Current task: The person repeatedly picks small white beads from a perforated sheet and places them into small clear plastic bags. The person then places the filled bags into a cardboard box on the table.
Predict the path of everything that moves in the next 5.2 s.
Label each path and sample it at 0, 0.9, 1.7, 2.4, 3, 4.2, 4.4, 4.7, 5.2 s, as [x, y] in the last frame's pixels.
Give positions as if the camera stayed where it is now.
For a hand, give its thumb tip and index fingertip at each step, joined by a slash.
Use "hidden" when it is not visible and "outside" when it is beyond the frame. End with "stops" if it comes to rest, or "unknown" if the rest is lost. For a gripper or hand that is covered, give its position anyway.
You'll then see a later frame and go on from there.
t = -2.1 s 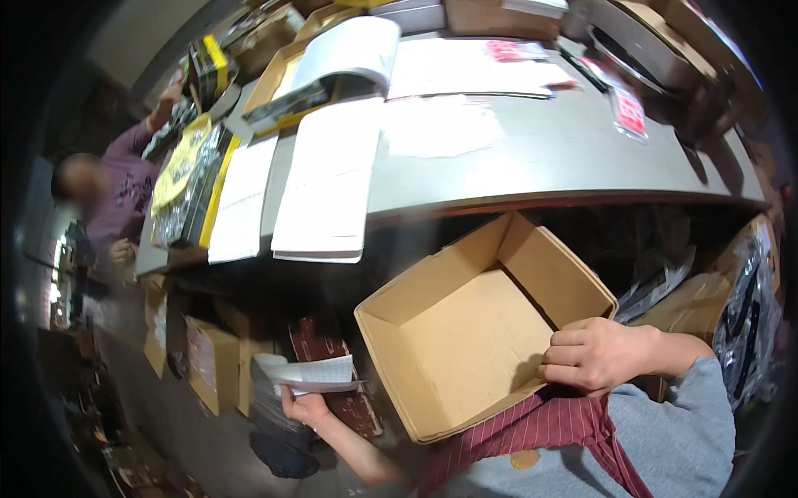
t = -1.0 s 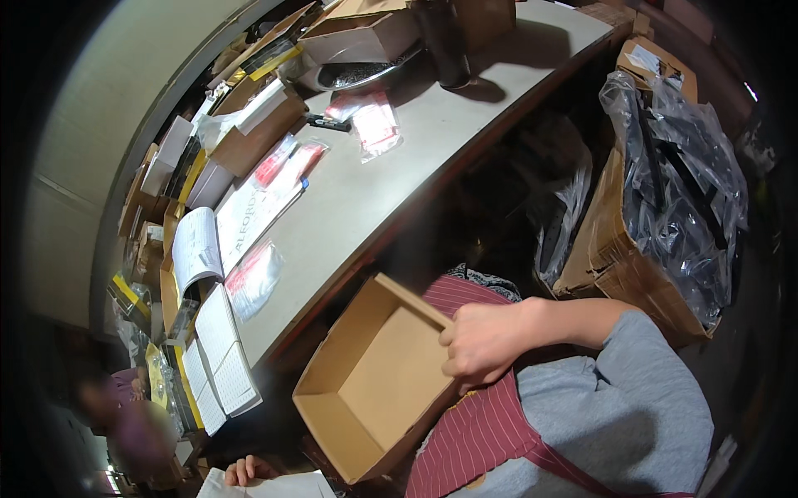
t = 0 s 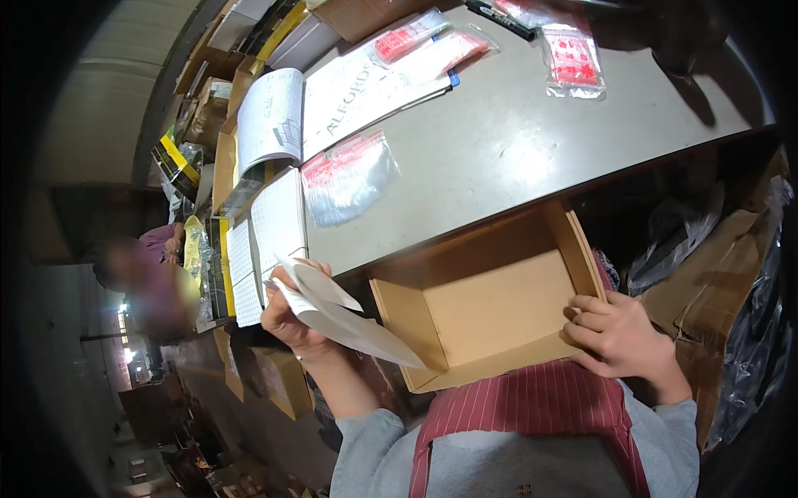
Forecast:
shallow brown cardboard box: [486, 303] [494, 299] [468, 318] stops
white sticker sheets: [337, 317] [327, 350] [410, 281] [411, 285] [414, 273] [420, 265] stops
left hand: [273, 300]/[288, 288] [274, 340]/[289, 311] [384, 272]/[385, 260] [384, 274]/[385, 264] [396, 258]/[395, 246] [397, 259]/[394, 249] [397, 261]/[395, 249] [399, 264]/[399, 251] [399, 257]/[397, 247]
right hand: [579, 356]/[581, 334] [464, 353]/[450, 335] [451, 199]/[461, 203] [456, 202]/[423, 170] [451, 248]/[413, 231] [462, 205]/[440, 194] [464, 208]/[444, 196] [465, 206]/[444, 196] [461, 214]/[446, 206]

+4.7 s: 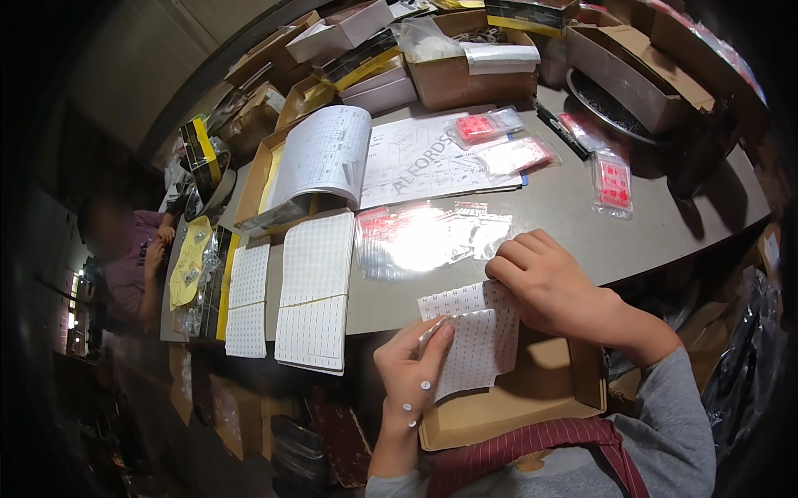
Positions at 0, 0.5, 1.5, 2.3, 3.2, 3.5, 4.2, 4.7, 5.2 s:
white sticker sheets: [470, 334] [471, 337] [469, 334] [467, 334] [481, 307] [482, 307] [467, 338] [473, 339] [472, 331]
small clear zip bag: hidden [497, 238] [505, 221] hidden [538, 231] stops
small clear zip bag: hidden hidden [473, 241] [462, 239] [499, 252] stops
left hand: [445, 331]/[445, 319] [445, 325]/[442, 316] [443, 322]/[442, 310] [441, 320]/[441, 311] [460, 314]/[458, 307] [453, 314]/[449, 311] [451, 318]/[445, 311] [445, 321]/[438, 315] [443, 312]/[431, 303]
right hand: [516, 290]/[507, 278] [512, 296]/[506, 287] [511, 229]/[517, 207] [468, 242]/[460, 225] [487, 379]/[463, 356] [467, 384]/[450, 364] [487, 334]/[485, 319] [549, 239]/[552, 229] [549, 253]/[548, 246]

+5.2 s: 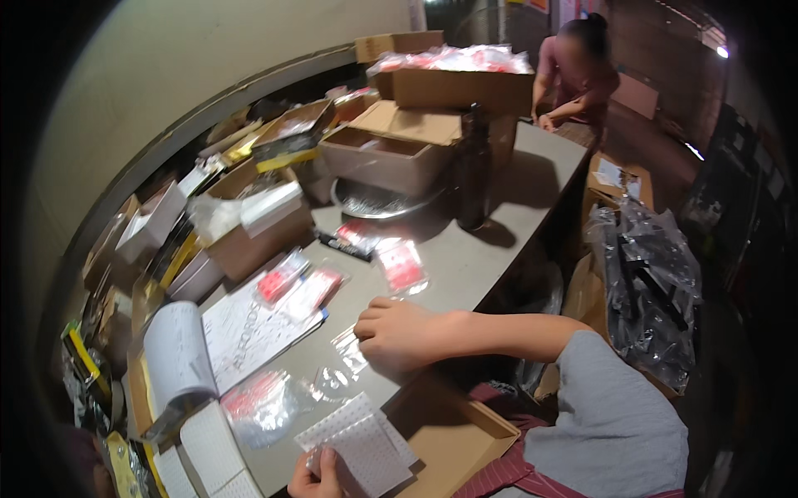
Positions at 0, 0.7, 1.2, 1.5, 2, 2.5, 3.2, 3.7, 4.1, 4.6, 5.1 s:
white sticker sheets: [362, 448] [347, 436] [360, 437] [367, 445] [367, 444] [362, 469] [334, 472] [357, 457] [360, 461] stops
small clear zip bag: [350, 350] [350, 350] [350, 350] [350, 350] [356, 344] [361, 339] [417, 434] [458, 469] stops
small clear zip bag: [330, 382] [330, 382] [330, 382] [330, 382] [330, 382] [330, 382] [380, 455] hidden hidden hidden hidden
left hand: [327, 447]/[317, 444] [356, 459]/[315, 446] [337, 447]/[331, 443] [338, 443]/[334, 439] [339, 447]/[331, 440] [329, 484]/[325, 473] [299, 485]/[296, 475] [338, 458]/[333, 450] [338, 457]/[330, 450] [334, 465]/[332, 461] [336, 468]/[333, 462]
right hand: [379, 357]/[374, 352] outside outside [352, 387]/[347, 377] [350, 389]/[345, 376] [361, 334]/[339, 319] [436, 445]/[413, 440] [364, 413]/[338, 410] [365, 417]/[344, 417] [313, 404]/[314, 394] [329, 390]/[322, 365]

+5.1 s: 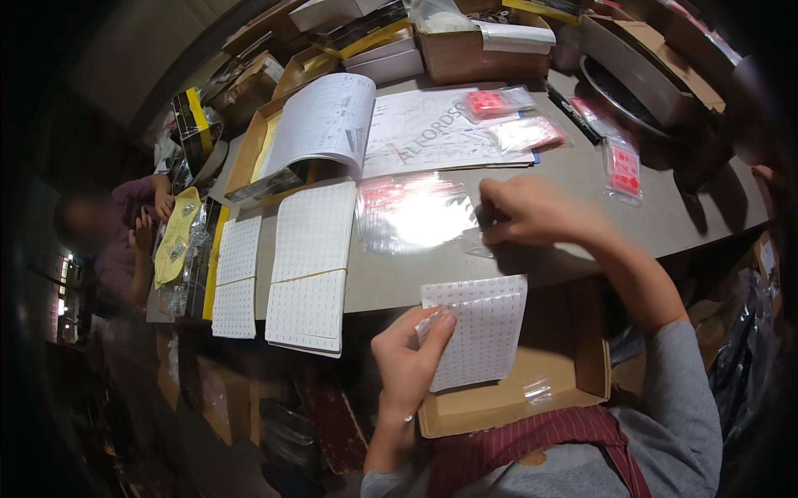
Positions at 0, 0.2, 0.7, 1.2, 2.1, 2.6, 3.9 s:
white sticker sheets: [476, 331] [481, 333] [486, 333] [492, 331] [493, 323] [501, 319] [491, 343]
small clear zip bag: [484, 239] [524, 234] [524, 234] [524, 234] [524, 234] [523, 232] [548, 223]
small clear zip bag: hidden [460, 208] [443, 207] [479, 214] [490, 202] stops
left hand: [448, 319]/[445, 310] [453, 322]/[451, 310] [459, 320]/[459, 308] [467, 314]/[463, 305] [468, 304]/[464, 300] [474, 317]/[472, 303] [473, 324]/[473, 315]
right hand: [491, 234]/[497, 206] [505, 212]/[505, 189] [456, 212]/[454, 199] [491, 231]/[484, 214] [449, 429]/[448, 420] [545, 230]/[550, 227] [516, 325]/[506, 301]

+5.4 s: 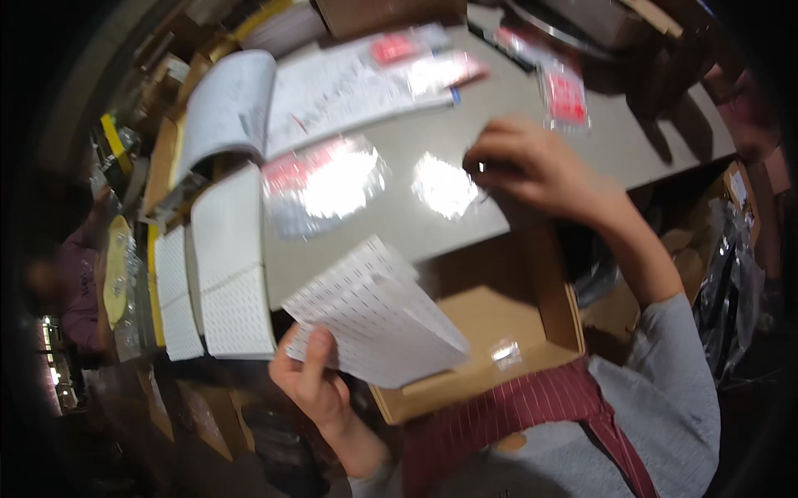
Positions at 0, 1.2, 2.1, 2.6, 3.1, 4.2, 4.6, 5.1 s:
white sticker sheets: [377, 317] [368, 297] [374, 287] [373, 288] [367, 305] [377, 323] [414, 301] [419, 307]
small clear zip bag: [459, 195] [449, 192] [449, 192] [449, 192] [463, 185] [494, 312] [490, 351] [490, 351]
small clear zip bag: [436, 181] [436, 181] [436, 181] [436, 181] [436, 181] [490, 318] hidden hidden
left hand: [314, 330]/[316, 313] [305, 310]/[306, 289] [313, 296]/[327, 274] [296, 295]/[312, 268] [289, 316]/[302, 289] [305, 332]/[321, 309] [380, 299]/[391, 277] [390, 294]/[393, 269]
right hand: [494, 179]/[479, 160] [501, 196]/[474, 167] [503, 186]/[481, 151] [504, 187]/[480, 152] [527, 169]/[491, 139] [534, 266]/[478, 261] [463, 239]/[427, 209] [453, 264]/[426, 246]

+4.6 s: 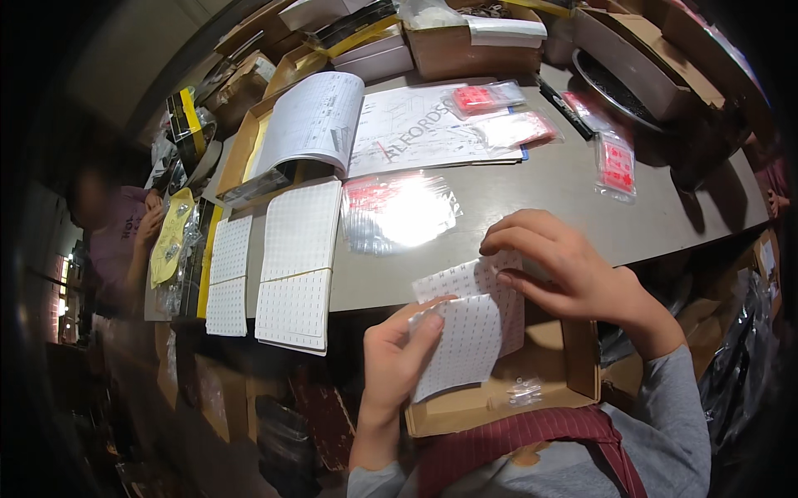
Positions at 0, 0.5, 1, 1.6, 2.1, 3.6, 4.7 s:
white sticker sheets: [468, 326] [469, 333] [466, 324] [466, 317] [470, 304] [469, 307] [459, 315]
small clear zip bag: hidden hidden [439, 212] [439, 212] [438, 206] [496, 198] [496, 198]
left hand: [437, 320]/[449, 303] [446, 317]/[452, 297] [442, 307]/[444, 290] [441, 303]/[441, 290] [442, 304]/[445, 286] [439, 305]/[442, 288] [438, 303]/[439, 288]
right hand: [519, 281]/[496, 250] [505, 302]/[488, 282] [498, 291]/[482, 277] [479, 273]/[451, 254] [454, 199]/[452, 188] [521, 240]/[514, 224] [492, 305]/[479, 287]

